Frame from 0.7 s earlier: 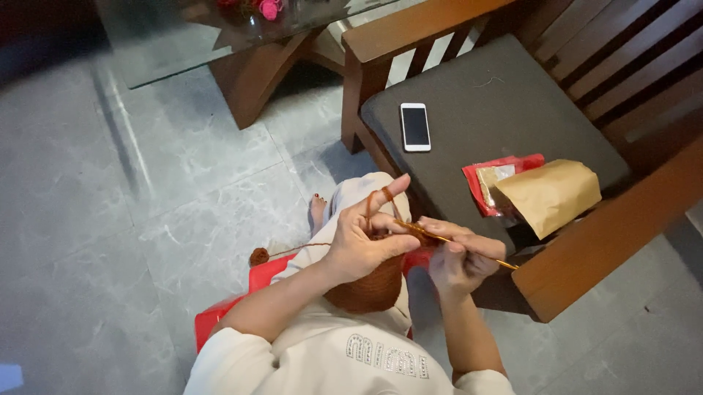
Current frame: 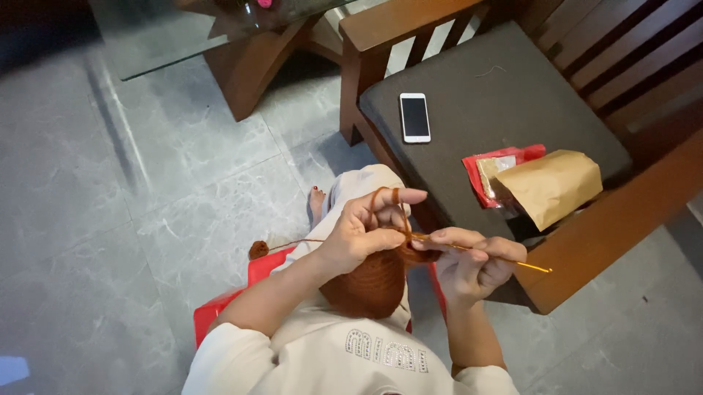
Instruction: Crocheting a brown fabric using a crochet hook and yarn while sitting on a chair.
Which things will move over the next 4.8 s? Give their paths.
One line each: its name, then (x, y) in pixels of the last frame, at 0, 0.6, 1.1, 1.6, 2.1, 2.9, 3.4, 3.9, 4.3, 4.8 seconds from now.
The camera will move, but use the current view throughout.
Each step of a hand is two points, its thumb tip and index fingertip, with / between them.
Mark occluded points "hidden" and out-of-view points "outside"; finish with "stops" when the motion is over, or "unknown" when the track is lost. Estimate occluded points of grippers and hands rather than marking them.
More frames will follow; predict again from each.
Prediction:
gold crochet hook: (480, 253) (469, 233) (460, 222) (441, 256) (470, 236) (460, 227) (448, 271) (445, 258) (470, 260) (444, 245)
brown crocheted fabric: (371, 276) (374, 268) (379, 259) (368, 265) (379, 275) (367, 262) (356, 239) (360, 277) stops
left hand: (403, 235)/(415, 192) (415, 241)/(416, 191) (388, 248)/(404, 200) (417, 239)/(374, 152) (423, 259)/(407, 163) (403, 246)/(405, 175) (401, 235)/(402, 222) (407, 245)/(386, 161) (403, 251)/(399, 169) (408, 249)/(410, 178)
right hand: (487, 255)/(480, 255) (474, 228)/(474, 232) (458, 216)/(466, 224) (435, 251)/(424, 253) (487, 236)/(482, 235) (472, 220)/(469, 227) (442, 271)/(437, 255) (437, 265)/(438, 260) (475, 265)/(469, 262) (450, 242)/(453, 244)

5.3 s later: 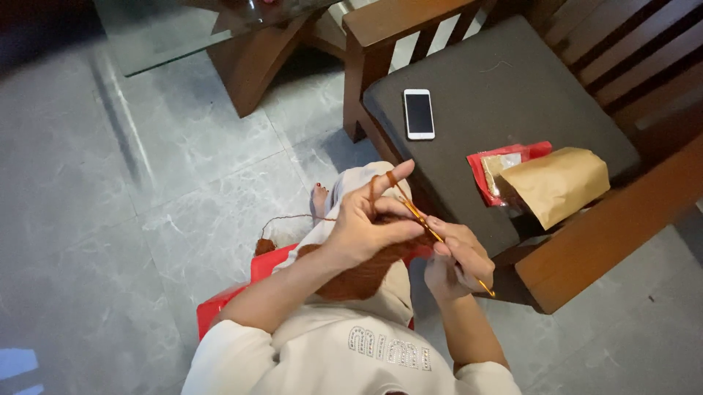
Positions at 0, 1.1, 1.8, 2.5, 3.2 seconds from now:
gold crochet hook: (445, 246) (478, 243) (447, 239) (432, 241) (487, 244)
brown crocheted fabric: (362, 268) (362, 260) (370, 272) (365, 238) (371, 253)
left hand: (419, 231)/(410, 167) (409, 239)/(412, 176) (416, 245)/(418, 184) (420, 226)/(410, 182) (417, 242)/(409, 168)
right hand: (432, 246)/(444, 243) (480, 242)/(482, 246) (453, 233)/(459, 238) (452, 266)/(426, 245) (494, 250)/(489, 248)

